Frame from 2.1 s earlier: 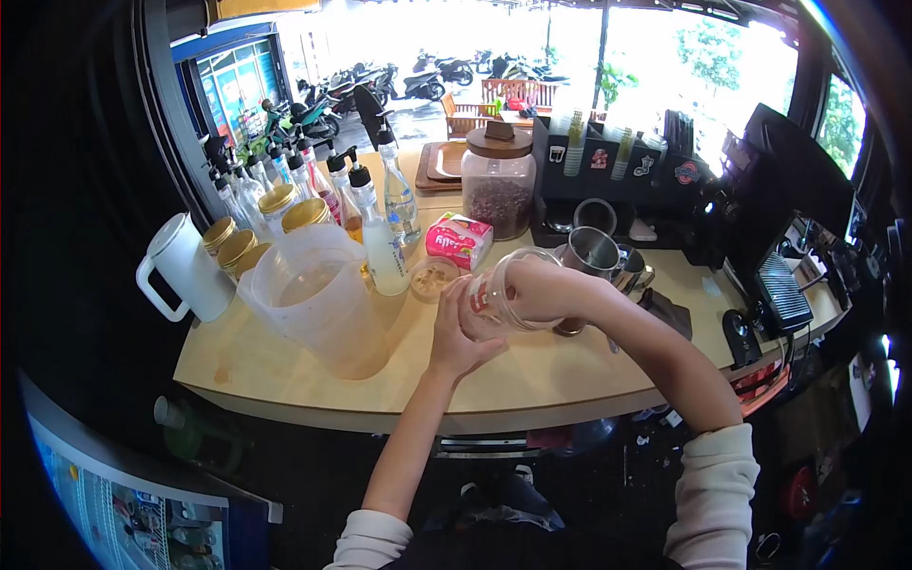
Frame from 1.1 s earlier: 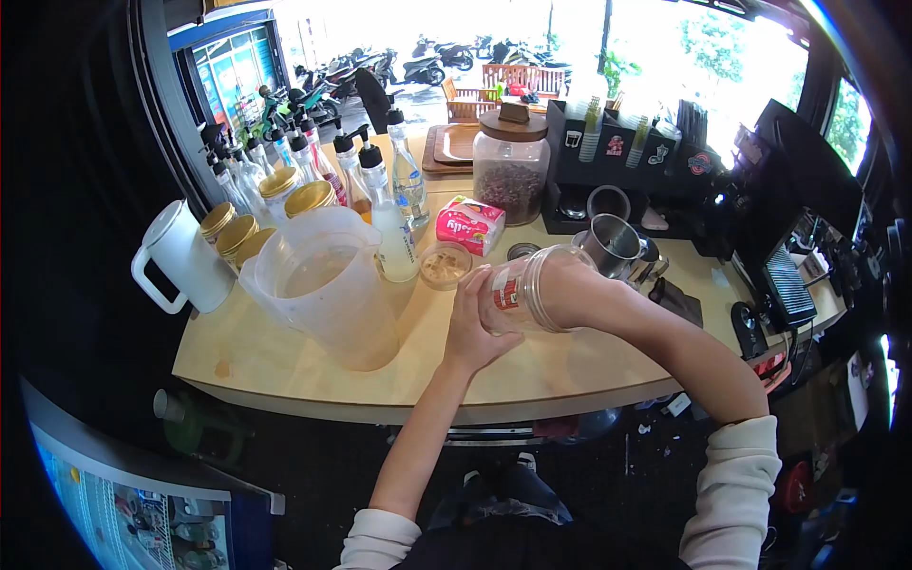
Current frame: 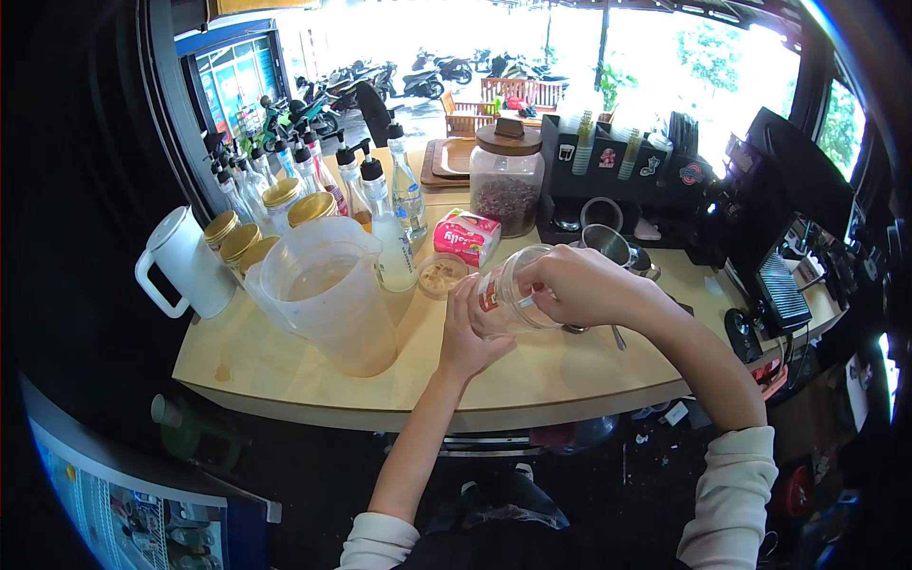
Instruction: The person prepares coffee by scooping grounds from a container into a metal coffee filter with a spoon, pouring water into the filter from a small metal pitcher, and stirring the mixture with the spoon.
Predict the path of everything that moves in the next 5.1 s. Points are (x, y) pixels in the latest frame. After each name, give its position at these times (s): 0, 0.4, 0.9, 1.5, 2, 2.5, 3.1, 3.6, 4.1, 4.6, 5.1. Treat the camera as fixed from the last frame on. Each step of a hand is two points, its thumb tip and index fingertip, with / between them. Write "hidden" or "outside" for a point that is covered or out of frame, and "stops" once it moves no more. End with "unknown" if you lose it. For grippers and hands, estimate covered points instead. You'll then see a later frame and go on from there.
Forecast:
clear plastic jar: (507, 296) (510, 298) (513, 299) (509, 297) (507, 287) (499, 282) (477, 275) (468, 282) stops
white plastic spoon: hidden hidden hidden hidden (536, 287) (553, 241) (650, 231) (643, 238) stops
right hand: (548, 296)/(536, 298) (543, 301)/(533, 299) (535, 312)/(521, 310) (549, 306)/(534, 309) (555, 295)/(551, 281) (584, 251)/(580, 244) (672, 244)/(668, 235) (664, 252)/(661, 240) (658, 248)/(657, 233) (662, 251)/(660, 236) (663, 255)/(660, 238)

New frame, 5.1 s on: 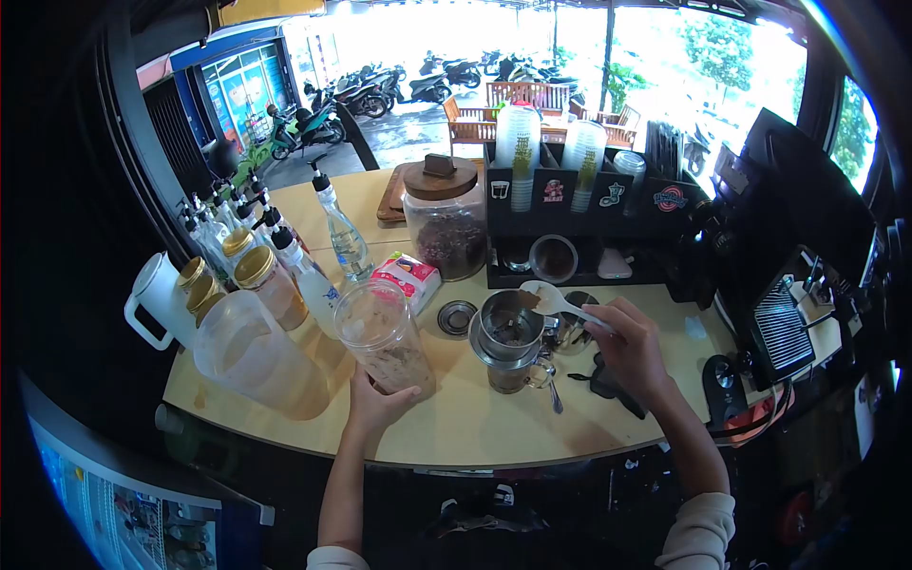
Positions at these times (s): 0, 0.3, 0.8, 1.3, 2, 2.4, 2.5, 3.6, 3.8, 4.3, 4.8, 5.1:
white plastic spoon: (564, 305) (566, 304) (556, 325) (557, 319) (561, 306) (553, 308) (552, 309) hidden hidden hidden hidden hidden
small metal pitcher: (571, 326) (571, 326) (571, 326) (571, 326) (571, 326) (571, 326) (571, 326) (571, 326) (571, 326) (581, 327) (589, 333) (597, 331)
left hand: (420, 391)/(388, 346) (419, 390)/(388, 345) (421, 391)/(389, 346) (420, 388)/(387, 347) (418, 388)/(385, 347) (419, 389)/(386, 347) (420, 390)/(387, 347) (418, 401)/(393, 383) (486, 381)/(457, 340) (542, 360)/(510, 307) (536, 360)/(499, 308) (541, 364)/(507, 311)
right hand: (590, 326)/(587, 306) (592, 326)/(588, 308) (589, 346)/(583, 326) (584, 346)/(577, 326) (594, 335)/(585, 308) (591, 338)/(578, 313) (591, 340)/(576, 314) (546, 281)/(543, 254) (611, 307)/(614, 293) (601, 329)/(603, 324) (609, 323)/(609, 331) (622, 316)/(628, 317)

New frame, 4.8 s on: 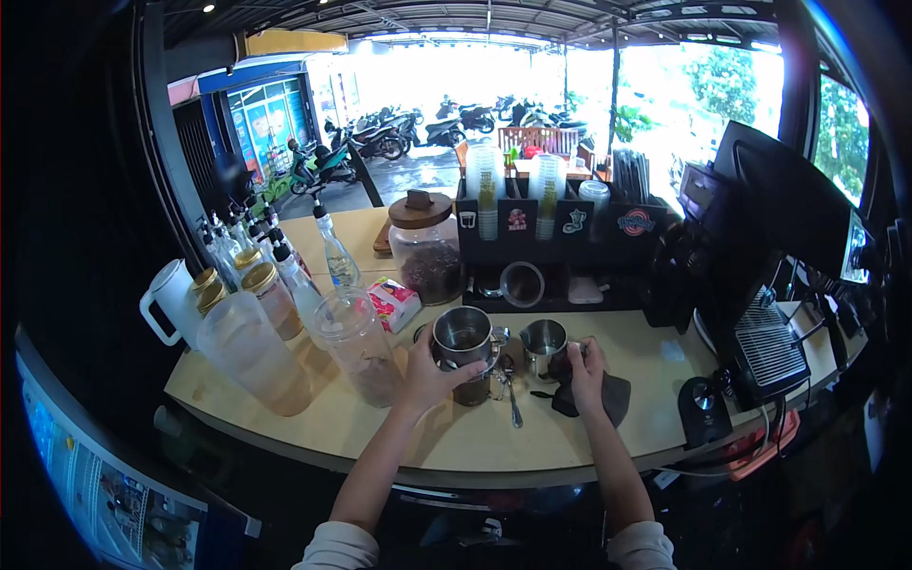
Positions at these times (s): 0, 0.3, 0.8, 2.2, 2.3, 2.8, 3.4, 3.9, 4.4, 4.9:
small metal pitcher: (544, 348) (540, 339) (494, 284) (419, 262) (416, 261) (405, 253) (407, 249) (481, 277) (512, 314) (475, 283)
right hand: (569, 341)/(570, 349) (573, 330)/(581, 331) (545, 276)/(565, 277) (491, 269)/(508, 260) (490, 269)/(507, 259) (493, 264)/(515, 256) (496, 259)/(517, 250) (551, 271)/(563, 279) (561, 318)/(569, 323) (521, 413)/(515, 407)

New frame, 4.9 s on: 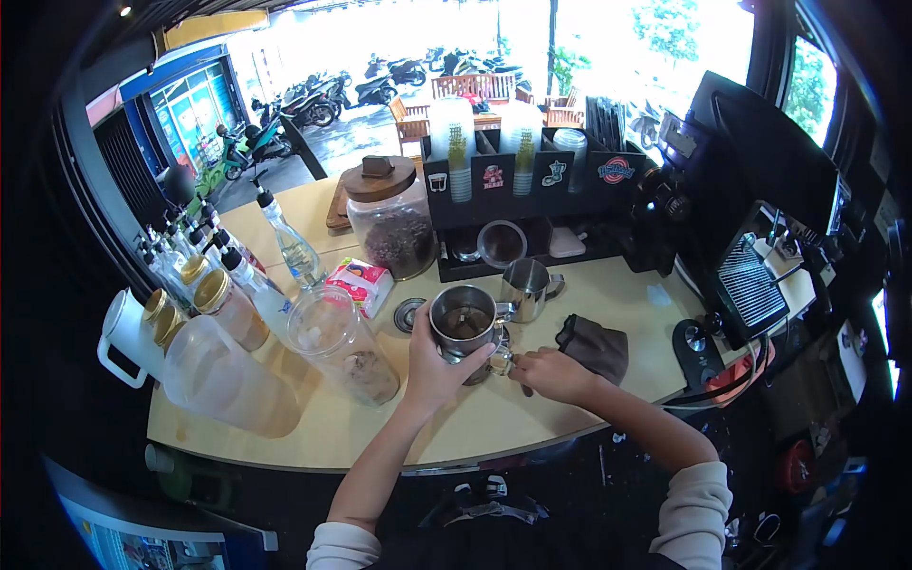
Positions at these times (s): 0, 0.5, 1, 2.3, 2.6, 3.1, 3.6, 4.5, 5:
metal spoon: (523, 382) (526, 371) (564, 315) (475, 310) (476, 307) (476, 305) (465, 312) (469, 310) (476, 305)
right hand: (527, 382)/(519, 378) (532, 378)/(526, 373) (560, 305)/(565, 299) (490, 306)/(489, 303) (484, 309)/(483, 303) (483, 309)/(484, 299) (479, 316)/(481, 304) (476, 320)/(479, 305) (478, 312)/(483, 302)

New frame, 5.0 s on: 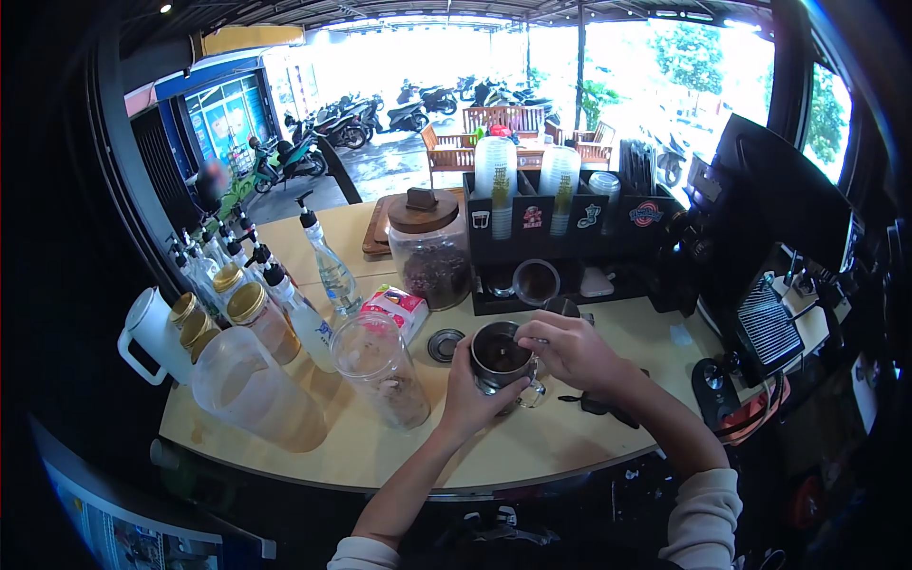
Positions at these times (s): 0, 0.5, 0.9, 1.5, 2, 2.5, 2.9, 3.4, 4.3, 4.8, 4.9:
left hand: (526, 381)/(484, 335) (527, 382)/(485, 335) (526, 383)/(484, 337) (525, 382)/(484, 335) (527, 383)/(484, 334) (526, 388)/(484, 334) (520, 386)/(485, 331) (520, 389)/(470, 336) (525, 391)/(473, 321) (550, 376)/(473, 324) (550, 378)/(473, 323)
right hand: (520, 347)/(525, 338) (528, 347)/(528, 338) (519, 355)/(518, 342) (526, 356)/(526, 344) (532, 348)/(530, 338) (524, 361)/(524, 350) (536, 345)/(533, 339) (533, 350)/(531, 341) (536, 333)/(533, 330) (533, 336)/(532, 328) (534, 341)/(532, 334)

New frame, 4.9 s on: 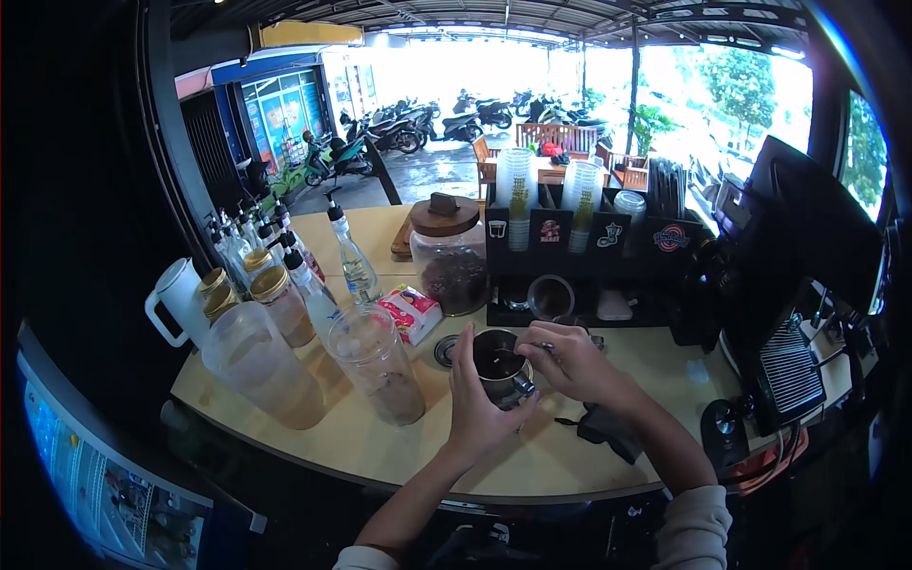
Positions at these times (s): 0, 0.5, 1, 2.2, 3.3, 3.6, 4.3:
left hand: (538, 394)/(465, 327) (522, 394)/(463, 316) (511, 396)/(474, 333) (515, 395)/(484, 344) (513, 396)/(480, 343) (514, 394)/(480, 343) (520, 390)/(477, 335)

